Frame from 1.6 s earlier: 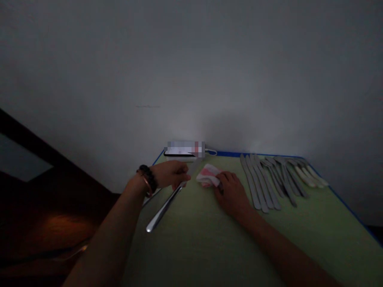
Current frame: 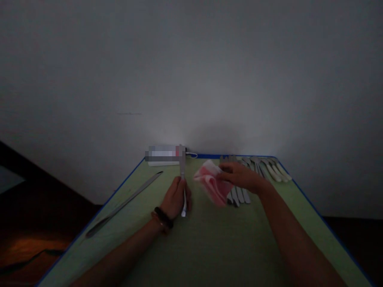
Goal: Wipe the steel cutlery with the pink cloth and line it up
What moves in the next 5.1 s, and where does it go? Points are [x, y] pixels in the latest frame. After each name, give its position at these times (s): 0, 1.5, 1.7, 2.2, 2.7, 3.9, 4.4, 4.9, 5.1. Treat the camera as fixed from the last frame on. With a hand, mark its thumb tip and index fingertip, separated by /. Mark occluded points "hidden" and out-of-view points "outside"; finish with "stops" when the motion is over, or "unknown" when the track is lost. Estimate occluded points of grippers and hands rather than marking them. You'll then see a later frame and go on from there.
pink and white striped cloth: [212, 183] [208, 164] [220, 157] [223, 156] [207, 160] [230, 154] [201, 174] [204, 174] [200, 173]
steel table knife: [183, 180] [214, 178] [223, 176] [225, 174] [212, 168] [225, 177] [211, 181] [213, 178] [214, 173]
left hand: [187, 179]/[189, 188] [210, 188]/[215, 199] [214, 203]/[220, 205] [214, 199]/[213, 211] [209, 190]/[209, 201] [212, 202]/[208, 216] [208, 192]/[204, 207] [210, 193]/[207, 208] [208, 188]/[205, 207]
right hand: [219, 174]/[217, 176] [219, 155]/[213, 166] [234, 149]/[226, 164] [237, 147]/[229, 164] [216, 156]/[212, 158] [244, 150]/[231, 156] [212, 170]/[207, 182] [212, 171]/[209, 174] [207, 173]/[206, 174]

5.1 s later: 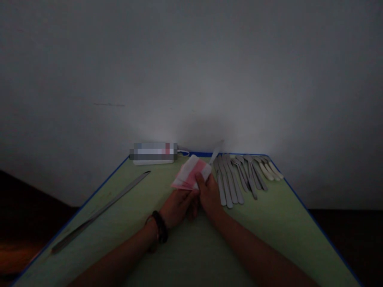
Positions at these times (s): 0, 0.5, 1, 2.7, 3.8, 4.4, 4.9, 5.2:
pink and white striped cloth: [191, 174] [191, 175] [190, 175] [192, 174] [191, 177] [208, 160] [215, 157] [197, 176]
steel table knife: [206, 174] [204, 174] [202, 175] [202, 176] [200, 186] [208, 179] [208, 182] [207, 183]
left hand: [200, 191]/[196, 211] [201, 192]/[196, 214] [201, 192]/[196, 214] [198, 197]/[195, 213] [203, 205]/[199, 216] [200, 198]/[197, 213] [196, 192]/[188, 213] [198, 204]/[193, 209]
right hand: [199, 174]/[197, 175] [202, 173]/[196, 179] [201, 172]/[195, 180] [201, 171]/[194, 175] [203, 170]/[196, 178] [221, 156]/[211, 160] [232, 150]/[221, 167] [206, 169]/[205, 184]

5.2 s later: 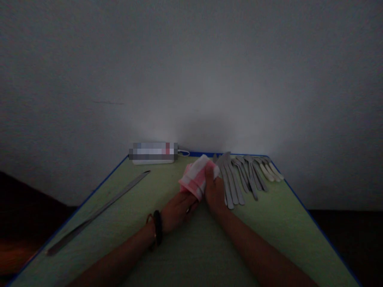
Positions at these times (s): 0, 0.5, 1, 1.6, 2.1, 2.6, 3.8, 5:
pink and white striped cloth: [197, 176] [201, 172] [231, 151] [203, 171] [224, 158] [227, 162] [232, 153] hidden
steel table knife: [208, 183] [206, 182] [217, 178] [208, 181] [213, 177] [216, 182] [217, 179] [225, 180]
left hand: [198, 205]/[194, 210] [200, 200]/[194, 212] [196, 195]/[184, 214] [196, 194]/[186, 212] [194, 188]/[203, 203] [202, 199]/[198, 207] [198, 193]/[196, 212] [201, 202]/[198, 218]
right hand: [207, 169]/[205, 185] [217, 164]/[208, 178] [251, 145]/[234, 156] [214, 165]/[209, 183] [241, 148]/[220, 150] [242, 151]/[221, 154] [251, 144]/[231, 159] unknown

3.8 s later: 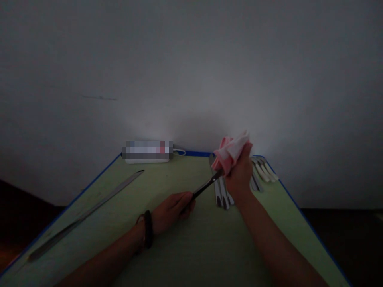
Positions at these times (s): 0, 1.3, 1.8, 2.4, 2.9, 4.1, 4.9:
pink and white striped cloth: [230, 152] hidden [195, 176] [211, 162] [234, 148] [243, 153] [204, 171]
steel table knife: [214, 178] [222, 179] [206, 175] [214, 175] [220, 178] [223, 178] [213, 173]
left hand: [194, 193]/[192, 212] [198, 202]/[194, 218] [196, 195]/[189, 216] [196, 199]/[186, 216] [198, 199]/[193, 215] [199, 205]/[206, 203] [200, 202]/[201, 201]

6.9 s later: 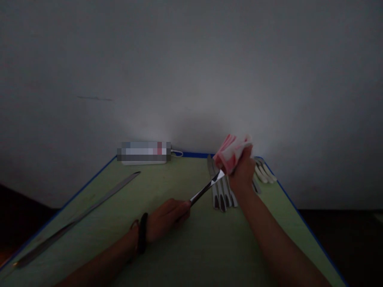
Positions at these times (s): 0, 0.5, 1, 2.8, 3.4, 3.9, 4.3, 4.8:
pink and white striped cloth: [232, 153] [204, 167] [188, 169] hidden [219, 157] [202, 199] [185, 240] [187, 239]
steel table knife: [214, 180] [206, 177] [198, 173] [214, 181] [208, 181] [183, 160] [182, 160] [191, 173]
left hand: [190, 202]/[181, 224] [194, 207]/[195, 215] [188, 197]/[187, 210] [193, 207]/[189, 227] [191, 202]/[191, 212] [175, 184]/[178, 192] [182, 189]/[184, 188] [196, 194]/[190, 196]
right hand: [252, 143]/[235, 155] [217, 157]/[205, 169] [193, 168]/[190, 171] unknown

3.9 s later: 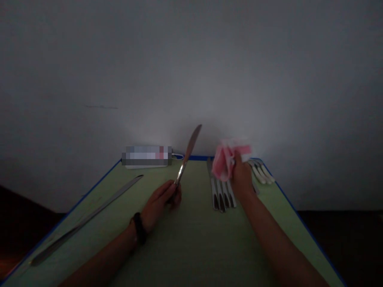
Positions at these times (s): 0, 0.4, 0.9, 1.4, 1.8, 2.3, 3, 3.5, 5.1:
pink and white striped cloth: [203, 200] [187, 240] [190, 239] [190, 239] [190, 239] [190, 239] [190, 239] [190, 239] [176, 208]
steel table knife: [184, 163] [185, 164] [193, 176] [198, 178] [202, 184] [202, 184] [208, 184] [209, 185] [208, 188]
steel table knife: [92, 217] [92, 217] [92, 217] [92, 217] [92, 217] [92, 217] [92, 217] [92, 217] [103, 212]
left hand: [178, 186]/[180, 194] [184, 190]/[186, 190] [197, 195]/[192, 197] [202, 198]/[198, 191] [204, 194]/[202, 185] [201, 188]/[205, 171] [209, 189]/[213, 171] [210, 188]/[214, 172] [121, 207]/[120, 212]

